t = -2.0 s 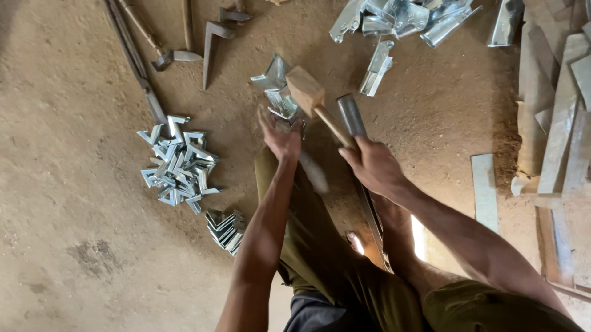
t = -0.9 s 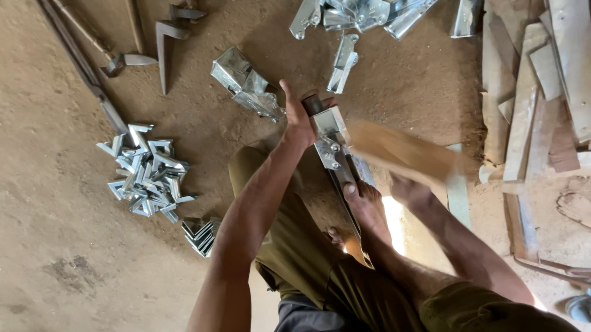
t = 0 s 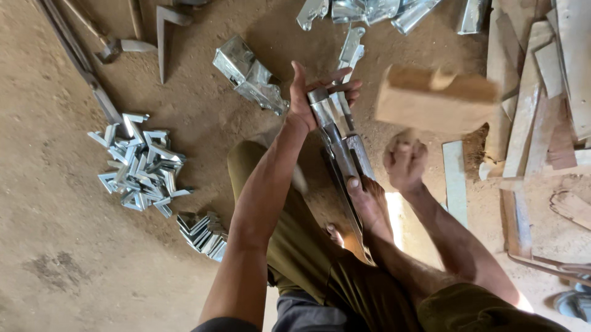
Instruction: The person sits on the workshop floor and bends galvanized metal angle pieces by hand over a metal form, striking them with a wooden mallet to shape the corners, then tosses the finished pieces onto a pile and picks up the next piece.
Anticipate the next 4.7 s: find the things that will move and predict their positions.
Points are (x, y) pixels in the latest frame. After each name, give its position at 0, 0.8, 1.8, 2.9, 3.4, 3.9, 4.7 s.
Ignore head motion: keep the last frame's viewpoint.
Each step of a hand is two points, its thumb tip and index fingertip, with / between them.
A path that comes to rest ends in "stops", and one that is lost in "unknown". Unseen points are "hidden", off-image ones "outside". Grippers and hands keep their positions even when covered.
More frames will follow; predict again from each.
wooden mallet: (434, 104) (436, 130) (383, 135) (479, 127) (576, 203) (398, 126) (443, 127)
left hand: (288, 63)/(347, 71) (308, 111)/(287, 90) (297, 87)/(337, 88) (295, 94)/(342, 96) (307, 96)/(338, 102) (298, 91)/(338, 96) (303, 86)/(338, 101)
right hand: (398, 135)/(393, 150) (424, 171)/(418, 187) (403, 174)/(401, 187) (437, 184)/(428, 192) (444, 189)/(431, 200) (403, 171)/(405, 185) (405, 170)/(399, 183)

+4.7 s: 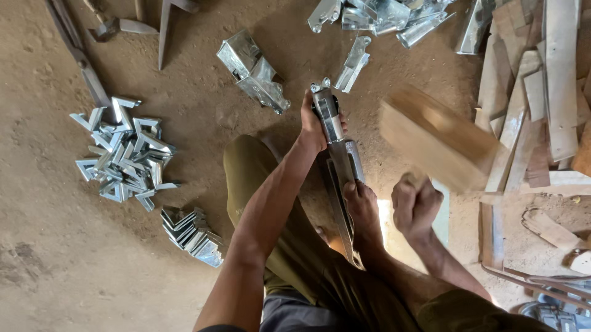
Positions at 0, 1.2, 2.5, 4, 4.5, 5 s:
wooden mallet: (438, 141) (396, 136) (411, 143) (428, 144) (411, 129) (389, 133)
galvanized sheet metal piece: (264, 89) (320, 133) (327, 130) (317, 102) (329, 107) (324, 110)
left hand: (304, 89)/(337, 107) (305, 130)/(303, 114) (291, 73)/(335, 85) (337, 144)/(332, 109) (291, 89)/(308, 90) (289, 95)/(311, 105)
right hand: (400, 179)/(392, 191) (394, 180)/(397, 194) (394, 154)/(388, 163) (416, 182)/(408, 201) (411, 178)/(402, 190) (394, 182)/(392, 195)

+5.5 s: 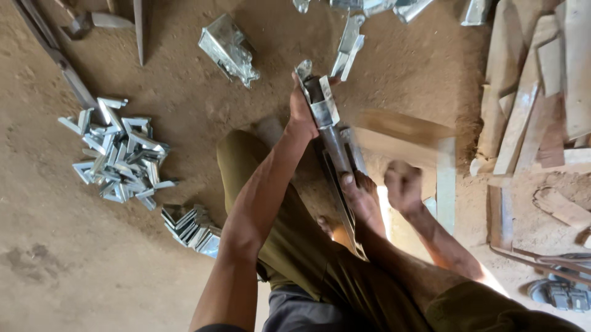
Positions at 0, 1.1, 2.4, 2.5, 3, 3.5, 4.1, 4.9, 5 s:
wooden mallet: (403, 140) (387, 141) (474, 162) (365, 101) (390, 107) (398, 132) (385, 119) (392, 129) (377, 78)
galvanized sheet metal piece: (318, 95) (322, 92) (322, 91) (322, 91) (306, 47) hidden hidden hidden hidden
galvanized sheet metal piece: (231, 53) (231, 53) (231, 53) (231, 53) (231, 53) (231, 53) (238, 79) (328, 119) (326, 117)
left hand: (290, 75)/(328, 80) (288, 76)/(326, 85) (303, 74)/(338, 88) (302, 75)/(335, 84) (287, 19)/(319, 24) (236, 43)/(205, 26) (232, 96)/(176, 76) (279, 66)/(291, 84) (276, 62)/(294, 82)
right hand: (399, 160)/(394, 175) (392, 175)/(389, 186) (388, 161)/(387, 174) (386, 154)/(387, 168) (396, 156)/(400, 170) (401, 175)/(407, 190) (398, 169)/(404, 183) (400, 152)/(397, 155) (394, 136)/(391, 150)

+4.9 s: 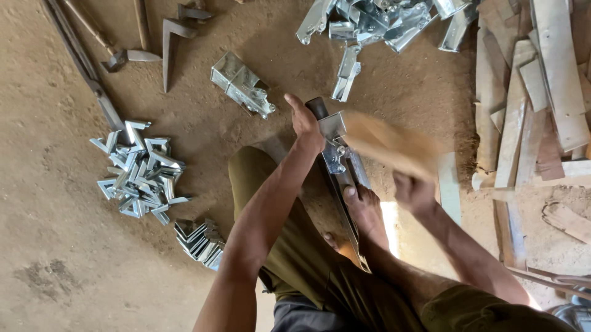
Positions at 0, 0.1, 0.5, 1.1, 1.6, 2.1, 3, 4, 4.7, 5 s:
wooden mallet: (392, 148) (376, 102) (380, 88) (372, 91) (405, 123) (418, 135) (395, 164) (394, 132) (552, 228) (398, 137)
galvanized sheet metal piece: (332, 140) (331, 138) (326, 137) (330, 121) (313, 108) (327, 126) (323, 124) (326, 118) stops
left hand: (287, 94)/(299, 109) (285, 91)/(301, 108) (284, 83)/(333, 99) (295, 70)/(345, 81) (331, 96)/(315, 101) (306, 114)/(294, 109) (294, 105)/(325, 108) (289, 106)/(333, 107) (303, 103)/(330, 108) (303, 99)/(326, 106)
right hand: (400, 168)/(398, 172) (394, 155)/(392, 167) (391, 148)/(386, 152) (387, 145)/(384, 160) (407, 167)/(406, 187) (413, 180)/(409, 196) (404, 189)/(402, 202) (409, 179)/(411, 193) (425, 193)/(421, 200) (402, 179)/(404, 194)

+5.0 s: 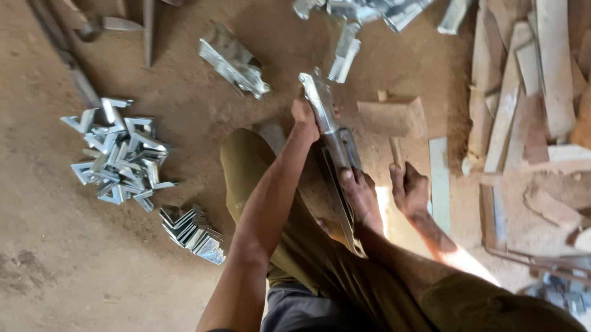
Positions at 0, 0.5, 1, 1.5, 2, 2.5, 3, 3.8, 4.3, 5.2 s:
wooden mallet: (392, 123) (538, 89) (450, 122) (382, 131) (386, 133) (400, 94) (372, 99) (359, 78) (425, 110) (417, 119)
galvanized sheet metal piece: (319, 102) (319, 99) (321, 99) outside hidden hidden hidden hidden hidden hidden
galvanized sheet metal piece: (242, 72) (242, 72) (242, 72) (242, 72) (240, 71) (327, 110) (326, 123) (320, 121) (325, 107) (313, 89)
left hand: (296, 81)/(319, 90) (298, 84)/(338, 85) (301, 79)/(332, 90) outside (245, 79)/(192, 58) (321, 82)/(293, 71) (280, 77)/(304, 89) (275, 64)/(317, 80) (288, 53)/(342, 66) (331, 132)/(331, 89)
right hand: (395, 165)/(396, 180) (474, 178)/(456, 193) (406, 165)/(398, 181) (392, 171)/(396, 182) (394, 176)/(399, 191) (408, 148)/(407, 164) (390, 151)/(387, 161) (378, 136)/(376, 146) (386, 130)/(382, 144) (413, 164)/(407, 181)

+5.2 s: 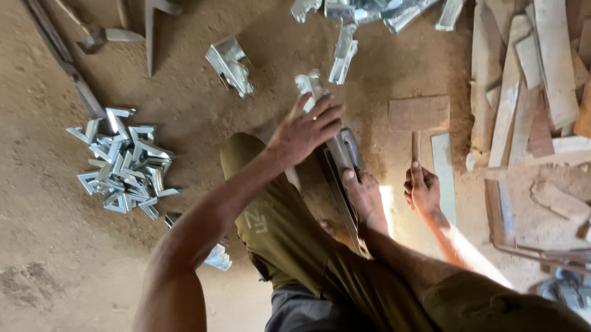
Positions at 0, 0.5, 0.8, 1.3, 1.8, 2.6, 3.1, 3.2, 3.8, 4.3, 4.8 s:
wooden mallet: (418, 118) (424, 109) (464, 187) (420, 104) (370, 111) (354, 132) (394, 127) (403, 127) (446, 144) (364, 107) (390, 138)
galvanized sheet metal piece: (313, 92) (324, 98) (325, 100) (319, 103) (317, 100) (314, 97) (317, 103) (319, 102) (320, 102) (313, 84) hidden
left hand: (332, 135)/(331, 92) (284, 85)/(289, 95) (284, 85)/(306, 101) (288, 82)/(328, 90) (286, 79)/(332, 86) (289, 84)/(316, 91) (291, 82)/(315, 91) (294, 81)/(328, 85) (295, 84)/(333, 94) (286, 59)/(319, 55) (240, 56)/(213, 38)
right hand: (416, 163)/(411, 181) (432, 167)/(426, 182) (374, 171)/(381, 181) (406, 159)/(399, 176) (393, 148)/(389, 164) (381, 172)/(381, 182) (399, 175)/(399, 181) (403, 174)/(404, 188) (399, 162)/(393, 172) (380, 157)/(383, 166) (343, 172)/(350, 180)

